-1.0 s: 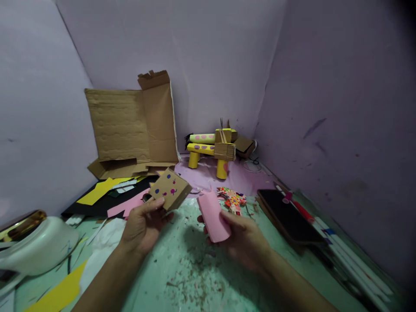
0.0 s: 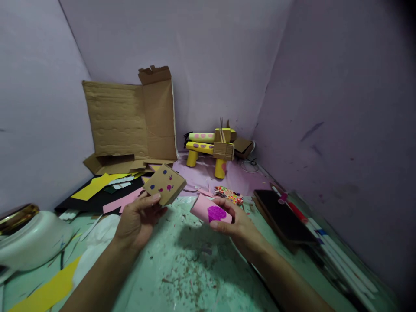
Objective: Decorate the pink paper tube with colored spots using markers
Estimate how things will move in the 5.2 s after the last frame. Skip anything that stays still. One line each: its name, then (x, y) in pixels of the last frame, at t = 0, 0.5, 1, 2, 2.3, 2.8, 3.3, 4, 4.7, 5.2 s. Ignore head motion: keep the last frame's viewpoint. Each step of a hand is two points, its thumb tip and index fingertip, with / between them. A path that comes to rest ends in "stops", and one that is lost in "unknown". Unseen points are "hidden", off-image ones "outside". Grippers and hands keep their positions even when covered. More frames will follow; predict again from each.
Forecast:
pink paper tube with purple spot: (211, 211) (207, 214) (204, 216) (207, 213) (206, 213) (204, 218) (202, 231) (203, 232) (189, 219) (191, 218)
cardboard animal head with ears: (164, 185) (165, 185) (166, 185) (177, 196) stops
colorful patterned glue gun: (229, 196) (229, 196) (229, 196) (229, 196) (229, 196) (229, 196) (229, 196) (229, 196) (228, 200) (233, 188)
left hand: (161, 196)/(160, 184) (162, 196)/(160, 185) (164, 197)/(161, 187) (176, 212)/(162, 189) (167, 204)/(155, 185) (187, 220)/(185, 209) (190, 242)/(197, 209) (207, 250)/(207, 233) (192, 227)/(189, 210) (191, 228)/(191, 210)
right hand: (210, 226)/(212, 208) (206, 231)/(204, 207) (204, 234)/(200, 209) (209, 228)/(205, 207) (209, 229)/(204, 208) (209, 229)/(198, 209) (210, 243)/(202, 219) (211, 249)/(203, 200) (229, 202)/(242, 215) (234, 200)/(235, 203)

